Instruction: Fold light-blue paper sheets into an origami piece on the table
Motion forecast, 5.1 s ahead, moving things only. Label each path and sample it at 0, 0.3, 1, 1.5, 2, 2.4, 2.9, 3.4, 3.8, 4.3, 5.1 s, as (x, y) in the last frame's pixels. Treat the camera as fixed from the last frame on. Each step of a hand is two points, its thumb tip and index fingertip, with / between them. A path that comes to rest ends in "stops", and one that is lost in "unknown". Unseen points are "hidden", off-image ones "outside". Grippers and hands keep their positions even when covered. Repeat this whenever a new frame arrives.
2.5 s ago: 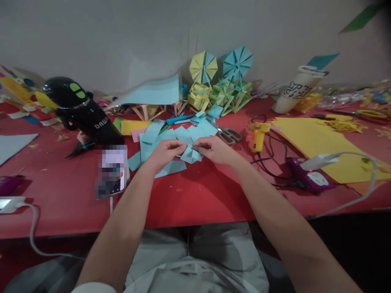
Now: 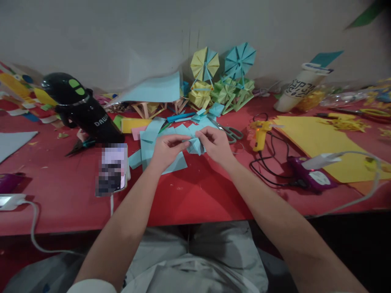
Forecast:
small folded light-blue origami piece: (195, 146) (189, 140) (188, 146) (190, 144) (189, 144) (190, 144) (189, 143) (188, 141) (187, 141) (188, 142) (184, 138)
left hand: (191, 143)/(190, 139) (183, 137)/(183, 135) (184, 141)/(185, 141) (187, 141)/(188, 140) (187, 141)/(187, 143) (188, 142)/(190, 141) (186, 141)/(184, 140) (185, 141)/(180, 138) (184, 142)/(179, 138) (187, 134)/(185, 137) (190, 145)/(180, 124)
right hand: (195, 131)/(200, 141) (194, 134)/(195, 136) (188, 143)/(192, 143) (188, 142)/(194, 143) (189, 143)/(190, 140) (190, 140)/(189, 139) (191, 140)/(192, 142) (191, 140)/(191, 142) (190, 141)/(191, 143) (193, 140)/(188, 138) (189, 141)/(191, 134)

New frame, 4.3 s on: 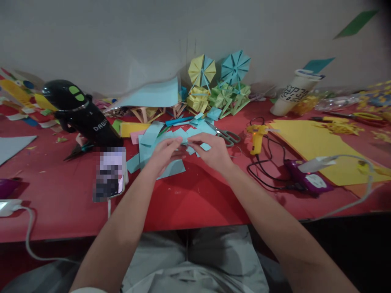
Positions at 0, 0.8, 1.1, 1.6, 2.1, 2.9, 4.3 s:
left hand: (184, 139)/(183, 141) (188, 149)/(178, 128) (186, 150)/(184, 133) (184, 141)/(186, 139) (183, 141)/(183, 141) (184, 143)/(184, 141) (182, 145)/(186, 145)
right hand: (190, 144)/(186, 142) (186, 145)/(189, 138) (187, 145)/(190, 141) (187, 145)/(192, 148) (185, 145)/(191, 144) (187, 143)/(192, 145) (185, 146)/(188, 147)

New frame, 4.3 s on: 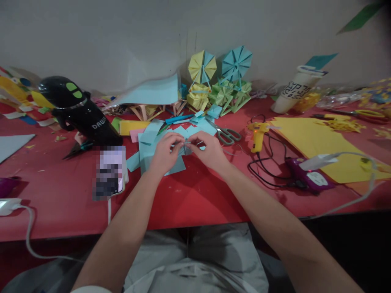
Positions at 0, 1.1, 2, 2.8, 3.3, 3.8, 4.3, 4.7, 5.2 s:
small folded light-blue origami piece: (186, 147) (189, 145) (188, 144) (187, 143) (187, 144) (187, 152) (189, 160) (191, 163) (196, 169)
left hand: (183, 143)/(186, 143) (184, 143)/(188, 143) (184, 143)/(184, 141) (183, 143)/(182, 142) (182, 142)/(178, 139) (185, 147)/(182, 149) (186, 156)/(186, 155) (185, 160)/(186, 163) (191, 165)/(188, 170)
right hand: (186, 144)/(188, 145) (190, 145)/(192, 149) (188, 145)/(192, 146) (188, 146)/(192, 148) (193, 137)/(191, 138) (191, 148)/(192, 152) (191, 156)/(190, 158) (190, 155)/(193, 161) (190, 159)/(194, 165)

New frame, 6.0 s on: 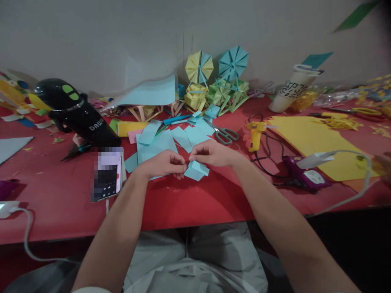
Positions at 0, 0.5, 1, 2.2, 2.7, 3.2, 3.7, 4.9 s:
small folded light-blue origami piece: (195, 169) (196, 165) (193, 155) (190, 154) (189, 153) (187, 151) (185, 148) (201, 118)
left hand: (187, 171)/(185, 175) (191, 166)/(187, 170) (190, 152)/(185, 157) (189, 150)/(186, 153) (191, 151)/(185, 149) (188, 147)/(181, 149) (187, 146)/(179, 147) (165, 145)/(154, 138)
right hand: (190, 159)/(192, 163) (192, 155)/(196, 159) (193, 144)/(197, 149) (188, 147)/(193, 149) (187, 153)/(195, 154) (186, 150)/(193, 153) (187, 146)/(197, 151) (191, 139)/(191, 135)

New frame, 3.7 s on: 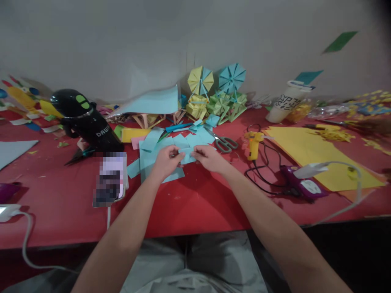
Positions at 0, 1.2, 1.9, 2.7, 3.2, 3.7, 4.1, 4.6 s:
small folded light-blue origami piece: (187, 155) (202, 127) stops
light-blue paper sheet: (160, 161) (162, 162) (164, 163) (165, 163) (187, 146) (189, 151) (181, 148) (189, 143)
left hand: (189, 153)/(182, 154) (167, 152)/(157, 145) (172, 155)/(157, 143) (172, 154)/(155, 141) (171, 140)/(174, 142) (184, 156)/(180, 146) (168, 133)/(175, 140) (180, 142)/(176, 139)
right hand: (189, 154)/(199, 159) (193, 147)/(193, 143) (177, 154)/(178, 149) (177, 156)/(175, 155) (203, 141)/(205, 130) (198, 147)/(198, 149) (184, 181)/(179, 143) (192, 145)/(190, 144)

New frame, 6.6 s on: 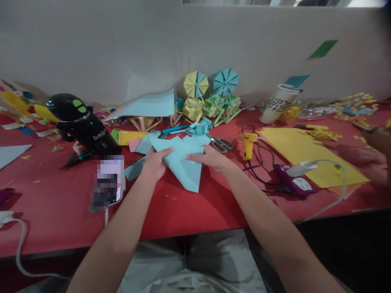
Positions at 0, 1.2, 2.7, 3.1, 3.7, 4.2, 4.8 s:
light-blue paper sheet: (184, 160) (189, 165) stops
left hand: (176, 148)/(167, 142) (166, 141)/(159, 140) (159, 137)/(155, 140) (159, 137)/(155, 141) (156, 135)/(154, 140) stops
right hand: (186, 158)/(187, 154) (189, 156)/(188, 147) (189, 154)/(190, 153) (189, 153)/(191, 153) stops

